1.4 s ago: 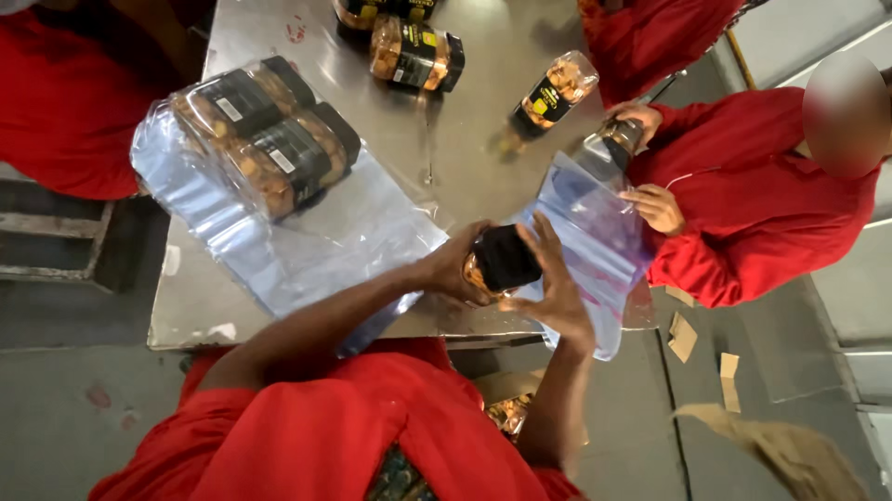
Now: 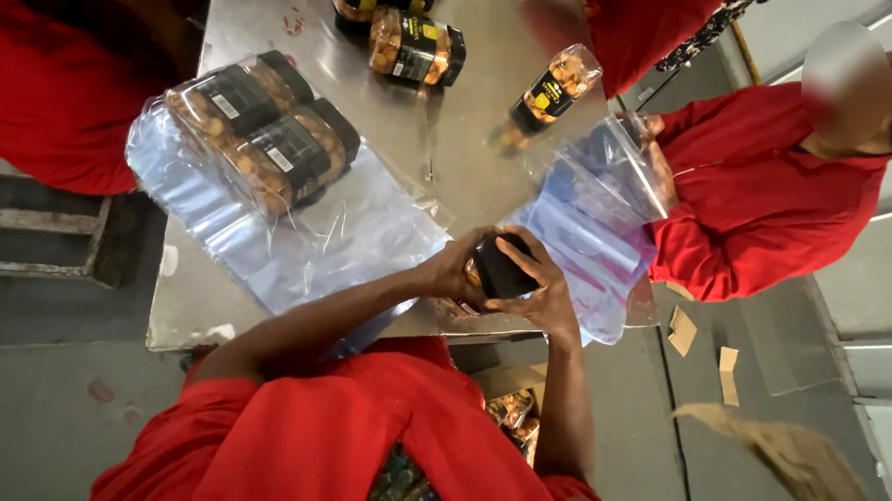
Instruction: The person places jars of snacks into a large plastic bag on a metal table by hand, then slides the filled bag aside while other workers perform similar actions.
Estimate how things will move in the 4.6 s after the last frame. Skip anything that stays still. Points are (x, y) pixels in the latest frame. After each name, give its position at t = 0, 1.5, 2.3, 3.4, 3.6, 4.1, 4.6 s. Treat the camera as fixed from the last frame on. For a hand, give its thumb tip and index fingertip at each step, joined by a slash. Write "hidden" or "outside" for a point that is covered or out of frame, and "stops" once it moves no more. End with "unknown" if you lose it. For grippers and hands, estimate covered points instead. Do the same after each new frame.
snack jar with black lid: (499, 269) (493, 275) (497, 271) (505, 257) (506, 257) (508, 259) (513, 257)
left hand: (488, 305)/(496, 231) (491, 308)/(492, 238) (496, 303)/(494, 234) (501, 293)/(501, 212) (502, 292)/(499, 212) (502, 299)/(504, 223) (494, 300)/(516, 211)
right hand: (486, 311)/(498, 243) (469, 297)/(502, 242) (469, 289)/(506, 238) (481, 276)/(512, 232) (480, 278)/(512, 234) (523, 280)/(534, 229) (533, 276)/(549, 229)

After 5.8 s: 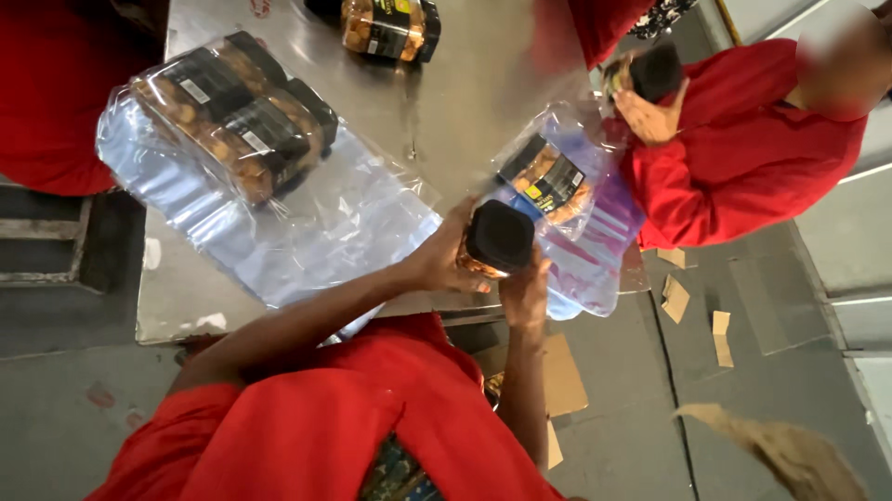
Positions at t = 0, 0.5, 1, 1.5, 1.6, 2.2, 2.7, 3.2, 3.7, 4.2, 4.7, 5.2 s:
snack jar with black lid: (495, 241) (479, 243) (473, 239) (463, 250) (456, 266) (340, 204) (321, 196) (308, 201) (322, 227) (436, 183) hidden hidden
clear plastic bag of snack jars: (240, 131) (240, 131) (240, 131) (240, 131) (231, 142) (235, 159) (253, 165) (245, 166) (307, 178) (434, 145) (486, 21) (486, 21)
snack jar with black lid: (389, 26) (389, 26) (389, 26) (389, 26) (389, 26) (389, 26) (389, 26) (389, 26) (389, 26) (389, 26) (387, 34) (389, 61)
left hand: (485, 287)/(475, 195) (412, 298)/(433, 279) (353, 289)/(347, 279) (361, 272)/(370, 237) (356, 277)/(375, 232) (363, 283)/(374, 234) (368, 291)/(390, 251) (241, 233)/(182, 197) (249, 225)/(237, 189) (265, 246)/(262, 213) (267, 243)/(259, 211) (264, 238)/(253, 205)
right hand: (553, 261)/(523, 225) (469, 290)/(489, 242) (456, 264)/(494, 228) (466, 264)/(502, 230) (468, 274)/(483, 237) (369, 212)/(364, 194) (341, 222)/(349, 192) (382, 240)/(375, 165) (324, 271)/(326, 199) (425, 200)/(439, 153) (396, 77)/(403, 32) (370, 82)/(387, 47)

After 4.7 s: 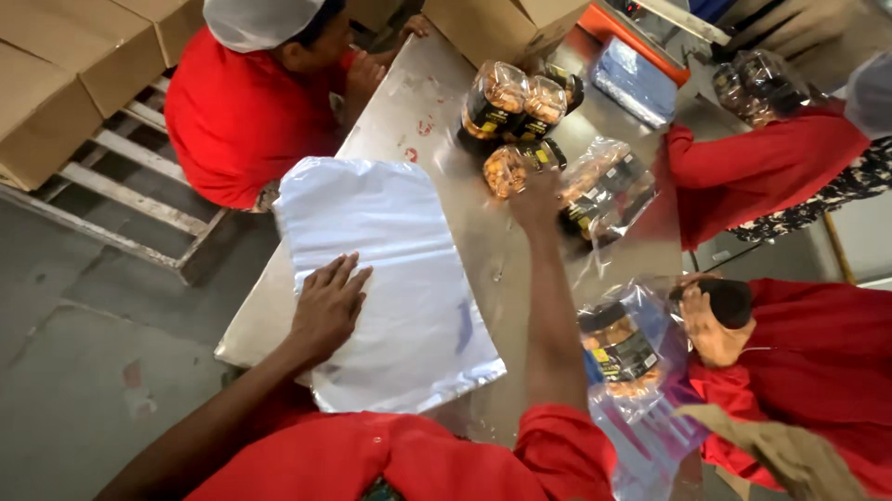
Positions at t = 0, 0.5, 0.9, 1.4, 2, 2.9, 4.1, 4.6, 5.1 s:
snack jar with black lid: (523, 167) (519, 189) (555, 250) (584, 218) (530, 280) (582, 396) (571, 384) (563, 381) (566, 372)
left hand: (361, 299)/(366, 270) (361, 293)/(363, 263) (360, 296)/(363, 266) (358, 289)/(360, 260) (430, 297)/(427, 255) (537, 420)/(562, 326) (538, 406)/(560, 323) (531, 402)/(563, 316) (542, 396)/(552, 313)
right hand: (510, 193)/(528, 160) (488, 191)/(512, 169) (525, 253)/(551, 230) (560, 219)/(586, 207) (508, 318)/(552, 306) (566, 425)/(623, 375) (543, 395)/(580, 346) (558, 421)/(589, 347) (534, 371)/(584, 342)

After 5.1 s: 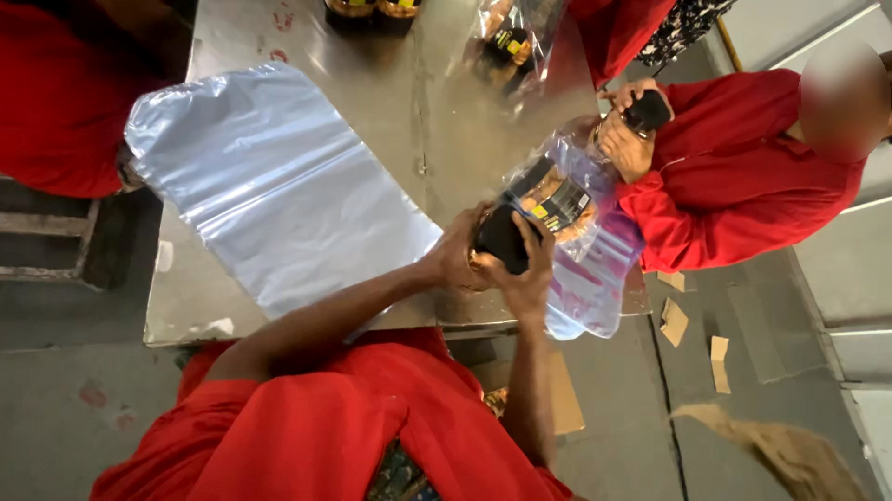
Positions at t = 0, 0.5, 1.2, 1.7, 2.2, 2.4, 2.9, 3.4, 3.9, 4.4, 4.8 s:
left hand: (496, 280)/(486, 199) (483, 289)/(498, 220) (490, 294)/(493, 219) (492, 288)/(489, 217) (495, 285)/(490, 215) (497, 283)/(488, 215) (485, 274)/(498, 207) (489, 281)/(502, 195) (493, 283)/(510, 207) (496, 280)/(496, 207) (500, 277)/(497, 209)
right hand: (480, 258)/(521, 216) (499, 295)/(498, 226) (478, 287)/(510, 228) (474, 279)/(514, 228) (469, 272)/(516, 226) (470, 269)/(516, 226) (550, 260)/(541, 227) (550, 274)/(545, 255) (492, 266)/(525, 220) (482, 262)/(519, 221) (480, 260)/(520, 223)

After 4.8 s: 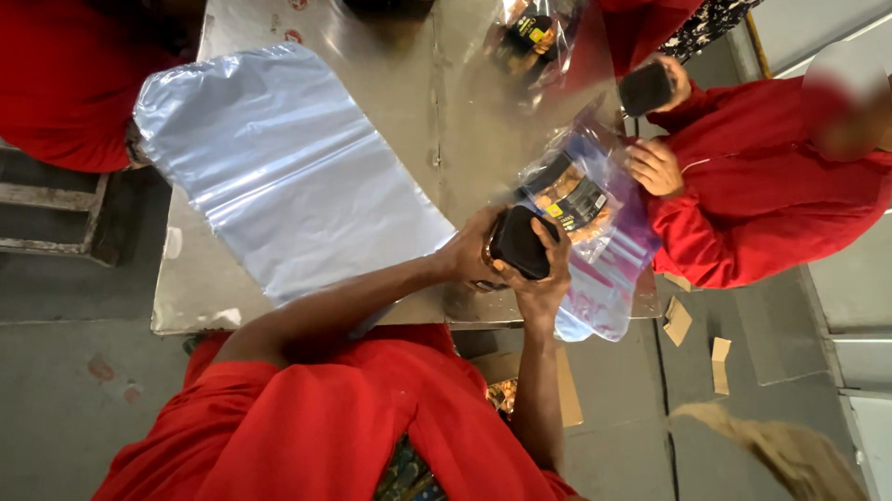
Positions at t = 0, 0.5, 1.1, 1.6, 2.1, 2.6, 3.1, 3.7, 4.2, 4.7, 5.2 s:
snack jar with black lid: (517, 245) (519, 247) (507, 249) (505, 255) (500, 251) (470, 255) (378, 303) (383, 307) (335, 234) (385, 247) (352, 196)
clear plastic bag: (287, 178) (287, 178) (287, 178) (300, 192) (297, 202) (289, 200) (293, 198) (289, 202) (298, 207) (303, 203) (317, 204)
left hand: (510, 277)/(511, 207) (513, 281)/(518, 207) (405, 264)/(406, 258) (357, 297)/(347, 293) (351, 312)/(350, 303) (345, 281)/(343, 275) (323, 272)/(334, 265) (319, 304)/(329, 242) (322, 297)/(335, 245) (345, 291)/(364, 249) (356, 290)/(374, 244)
right hand: (493, 259)/(536, 223) (501, 261)/(543, 227) (548, 288)/(548, 268) (514, 294)/(546, 256) (477, 274)/(524, 240) (450, 295)/(512, 232) (383, 346)/(374, 264) (381, 305)/(383, 241) (354, 225)/(358, 192) (403, 236)/(405, 195) (365, 201)/(382, 152)

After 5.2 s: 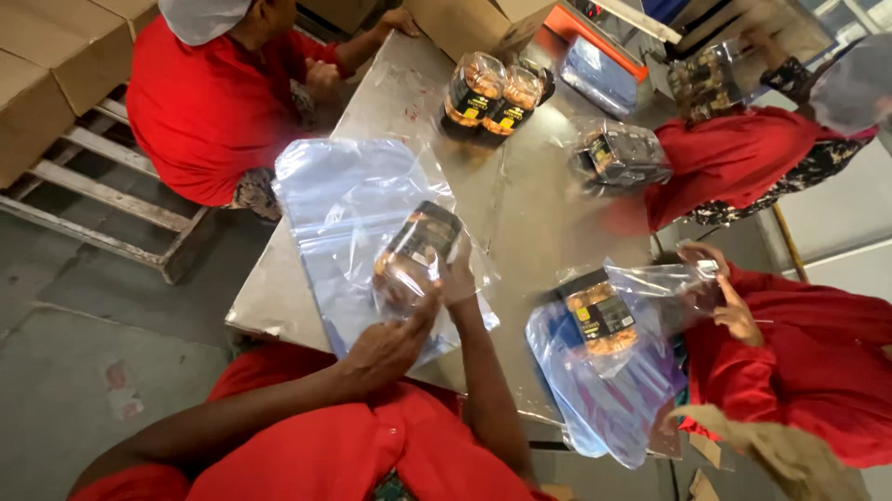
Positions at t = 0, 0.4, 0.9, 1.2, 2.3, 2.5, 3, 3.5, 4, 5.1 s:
snack jar with black lid: (417, 255) (385, 206) (370, 169) (371, 159) (376, 143) stops
clear plastic bag: (387, 255) (378, 249) (381, 246) (384, 238) (400, 228) stops
snack jar with black lid: (474, 90) (474, 90) (474, 90) (474, 90) (488, 87) (488, 81) (482, 131) (516, 220) (556, 364) (579, 324)
snack jar with black lid: (513, 102) (513, 102) (513, 102) (513, 102) (513, 102) (523, 86) (521, 124) (532, 142) stops
left hand: (405, 335)/(432, 297) (432, 375)/(459, 321) (421, 363)/(458, 338) (416, 368)/(453, 330) (351, 275)/(357, 251) (344, 280)/(359, 256) (334, 283)/(353, 261) (338, 284)/(355, 266) (374, 293)/(397, 281) (537, 362)/(552, 293)
right hand: (428, 261)/(451, 224) (397, 202)/(419, 183) (377, 206)/(415, 173) (370, 213)/(412, 172) (489, 76)/(514, 55) (482, 42)/(510, 26) (485, 87)/(498, 103) (510, 193)/(513, 182) (558, 348)/(578, 326) (534, 363)/(554, 327)

